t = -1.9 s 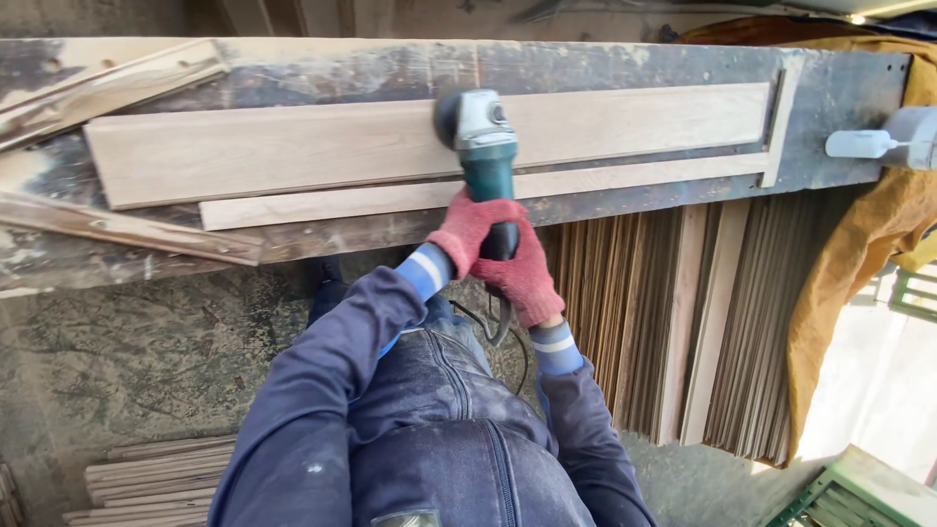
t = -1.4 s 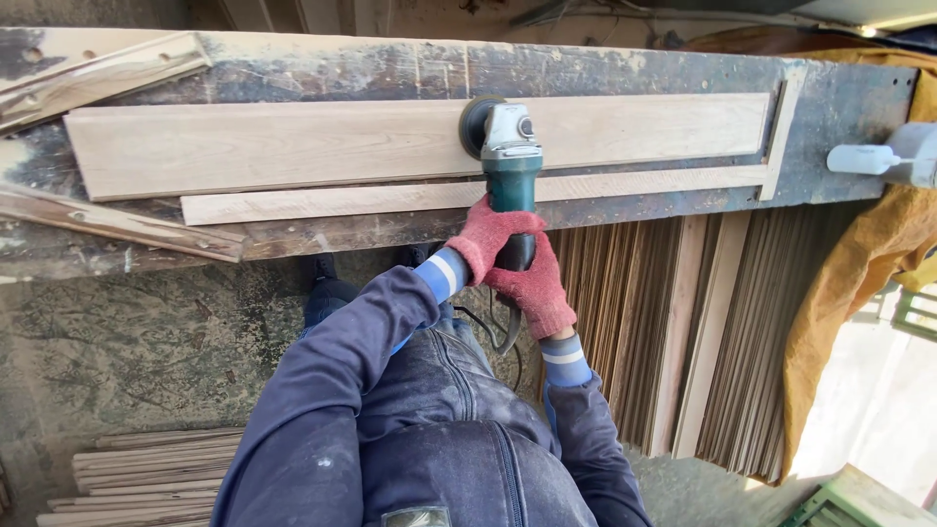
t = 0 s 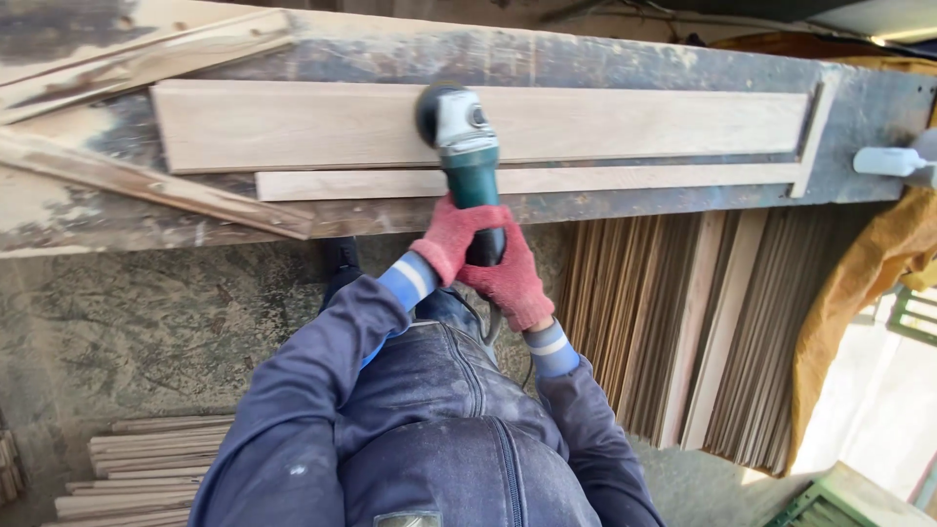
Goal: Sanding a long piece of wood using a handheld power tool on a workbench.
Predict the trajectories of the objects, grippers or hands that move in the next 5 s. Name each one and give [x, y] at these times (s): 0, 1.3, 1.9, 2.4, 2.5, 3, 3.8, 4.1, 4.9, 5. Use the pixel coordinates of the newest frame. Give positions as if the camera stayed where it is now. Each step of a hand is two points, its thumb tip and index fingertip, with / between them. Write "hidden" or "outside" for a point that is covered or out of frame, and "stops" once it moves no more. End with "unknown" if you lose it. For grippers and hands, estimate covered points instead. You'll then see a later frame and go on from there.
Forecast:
teal angle grinder with sanding disc: [468, 168] [331, 184] [346, 175] [577, 185] [568, 183] [416, 199] [620, 200] [569, 178] [270, 173] [317, 167]
left hand: [512, 212]/[491, 193] [393, 215]/[373, 198] [412, 208]/[393, 192] [599, 237]/[581, 210] [601, 235]/[579, 208] [483, 220]/[456, 203] [640, 248]/[616, 222] [598, 228]/[574, 205] [344, 197]/[323, 187] [388, 200]/[369, 186]
right hand: [431, 259]/[478, 205] [327, 281]/[369, 207] [342, 277]/[387, 215] [535, 257]/[567, 238] [521, 263]/[560, 229] [441, 295]/[457, 227] [577, 267]/[608, 245] [534, 259]/[568, 234] [305, 287]/[334, 212] [319, 278]/[357, 205]

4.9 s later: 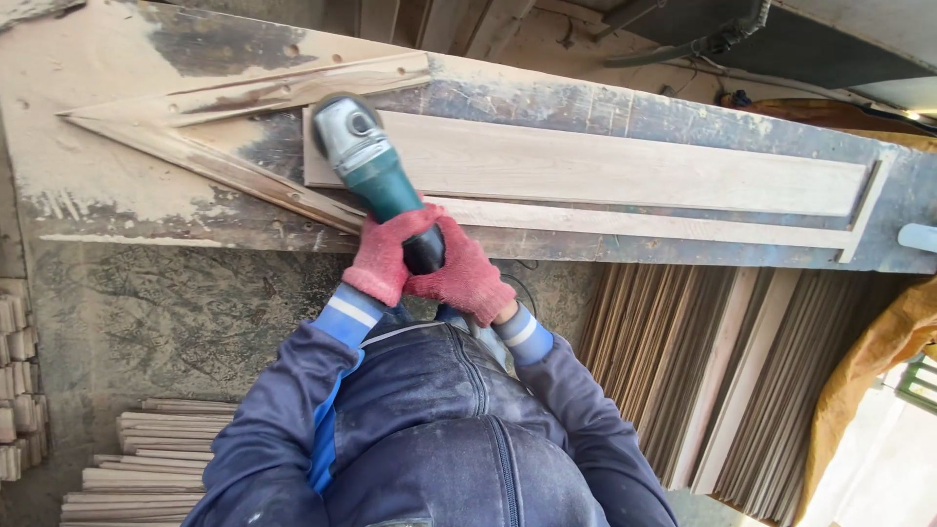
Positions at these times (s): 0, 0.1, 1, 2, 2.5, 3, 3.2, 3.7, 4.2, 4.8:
teal angle grinder with sanding disc: [376, 176] [420, 175] [445, 180] [529, 184] [639, 197] [661, 206] [674, 215] [664, 210] [523, 181] [369, 188]
left hand: [443, 207]/[417, 194] [481, 215]/[457, 198] [508, 207]/[475, 193] [576, 210]/[547, 200] [686, 235]/[650, 218] [701, 253]/[669, 227] [711, 263]/[681, 237] [689, 252]/[661, 231] [568, 219]/[542, 201] [432, 209]/[415, 199]
right hand: [395, 287]/[423, 218] [412, 281]/[447, 214] [462, 283]/[483, 213] [545, 284]/[551, 220] [627, 279]/[644, 238] [628, 290]/[649, 256] [645, 287]/[667, 255] [641, 292]/[663, 264] [510, 275]/[537, 231] [370, 296]/[403, 227]

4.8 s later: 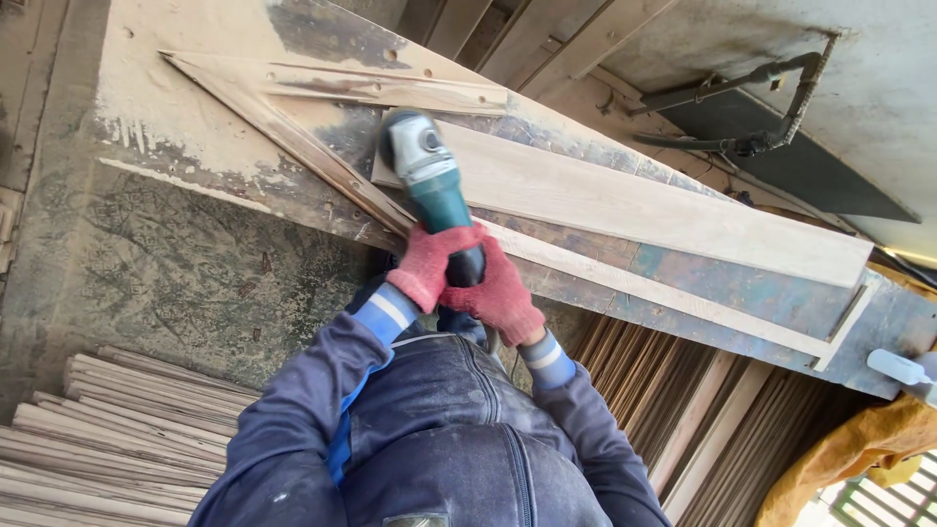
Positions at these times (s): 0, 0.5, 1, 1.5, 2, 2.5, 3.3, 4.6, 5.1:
teal angle grinder with sanding disc: [436, 195] [440, 208] [454, 215] [505, 209] [437, 200] [634, 233] [517, 226] [457, 222] [627, 245]
left hand: [489, 227]/[470, 214] [494, 238]/[475, 227] [503, 248]/[482, 238] [540, 254]/[516, 233] [501, 219]/[460, 212] [655, 282]/[631, 256] [582, 257]/[534, 240] [522, 248]/[483, 231] [652, 300]/[634, 272]
right hand: [422, 296]/[459, 237] [433, 304]/[465, 245] [440, 307]/[475, 251] [469, 295]/[514, 247] [451, 302]/[474, 238] [593, 299]/[620, 279] [512, 319]/[531, 273] [470, 321]/[485, 263] [585, 312]/[611, 285]

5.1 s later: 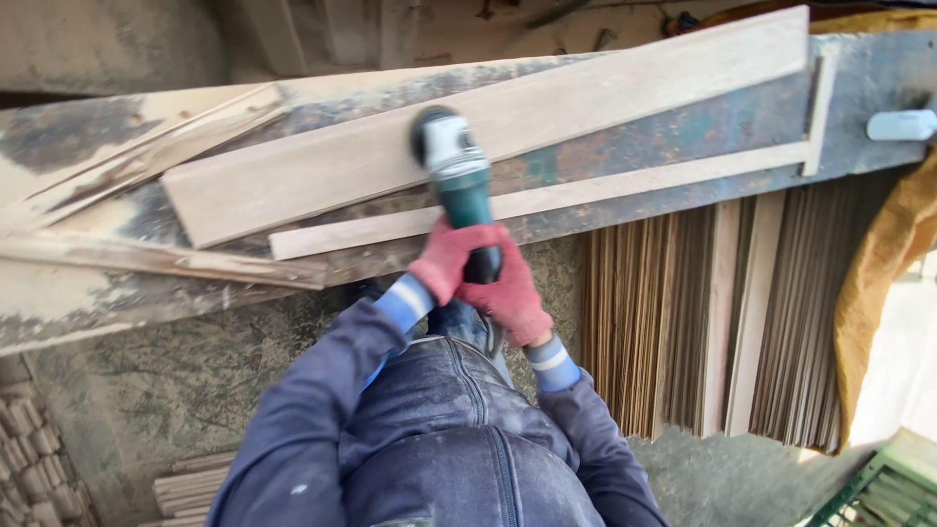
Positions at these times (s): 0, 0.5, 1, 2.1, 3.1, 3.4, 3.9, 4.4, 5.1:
teal angle grinder with sanding disc: [463, 190] [741, 304] [761, 361] [548, 237] [474, 203] [391, 214] [338, 212] [528, 197] [329, 255]
long wide pale wooden plank: [498, 120] [498, 120] [498, 128] [527, 142] [534, 152] stops
left hand: [511, 234]/[493, 210] [719, 307]/[694, 273] [572, 156]/[565, 70] [274, 224]/[250, 200] [512, 236]/[497, 208] [437, 237]/[420, 212] [393, 233]/[376, 211] [559, 229]/[544, 202] [386, 261]/[369, 240]
right hand: [442, 283]/[478, 233] [669, 332]/[685, 307] [697, 372]/[710, 351] [500, 306]/[513, 256] [440, 292]/[466, 248] [365, 312]/[386, 255] [345, 309]/[357, 237] [489, 275]/[518, 236] [333, 349]/[352, 240]

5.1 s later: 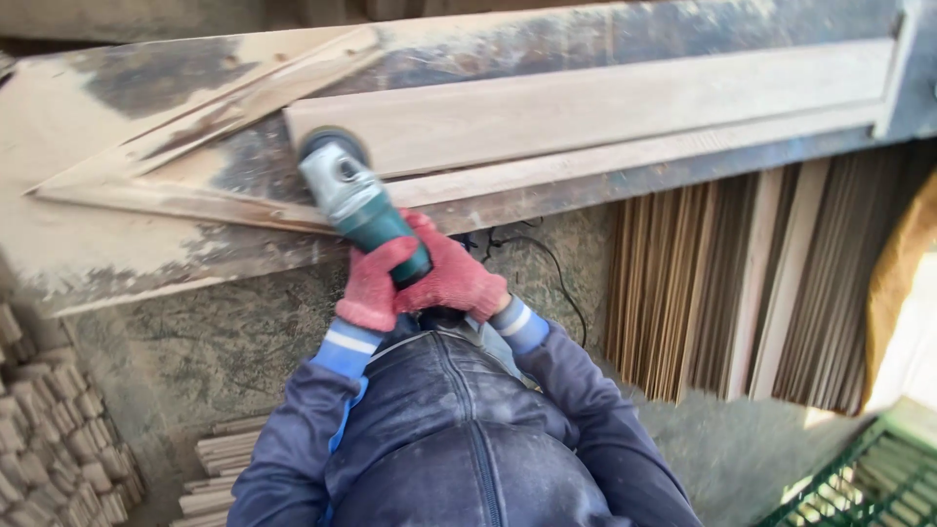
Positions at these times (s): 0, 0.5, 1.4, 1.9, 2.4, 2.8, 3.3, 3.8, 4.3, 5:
teal angle grinder with sanding disc: [367, 218] [546, 192] [528, 187] [724, 165] [637, 162] [473, 198] [544, 213] [472, 217] [482, 202] [440, 231]
left hand: [427, 226]/[405, 205] [586, 221]/[564, 195] [589, 192]/[536, 183] [745, 201]/[721, 175] [674, 186]/[642, 163] [525, 210]/[495, 189] [594, 233]/[564, 204] [527, 225]/[492, 206] [540, 221]/[507, 196] [497, 233]/[468, 214]
right hand: [373, 312]/[387, 205] [530, 280]/[546, 213] [543, 276]/[542, 184] [682, 237]/[701, 203] [623, 245]/[636, 196] [485, 298]/[478, 219] [520, 307]/[532, 248] [477, 315]/[477, 244] [478, 305]/[478, 226] [448, 324]/[442, 243]

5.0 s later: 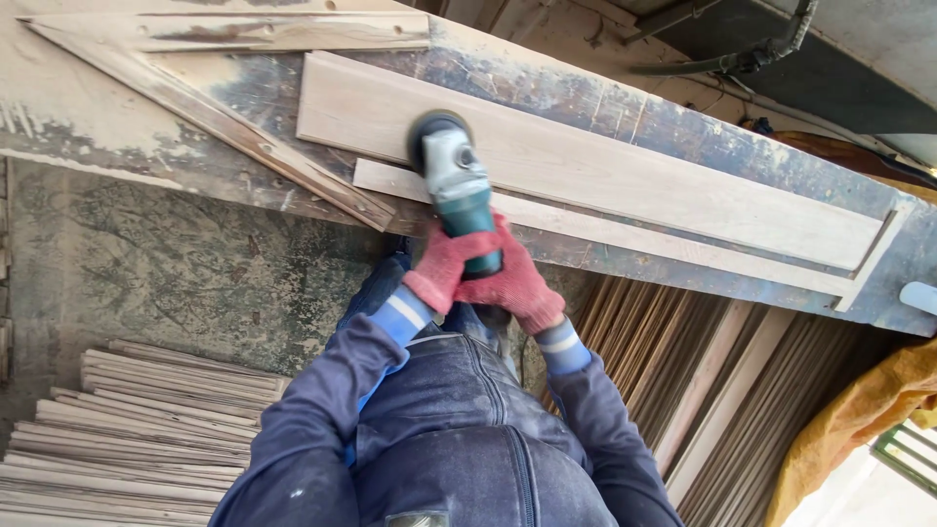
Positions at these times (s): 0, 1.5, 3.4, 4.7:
teal angle grinder with sanding disc: [463, 209] [764, 411] [757, 452] [790, 440]
long wide pale wooden plank: [586, 167] [584, 127] [361, 9] [562, 116]
left hand: [515, 231]/[492, 206] [660, 213]/[709, 105] outside [618, 180]/[641, 121]
right hand: [439, 297]/[460, 222] [715, 405]/[731, 394] [714, 447]/[728, 431] [744, 443]/[754, 420]

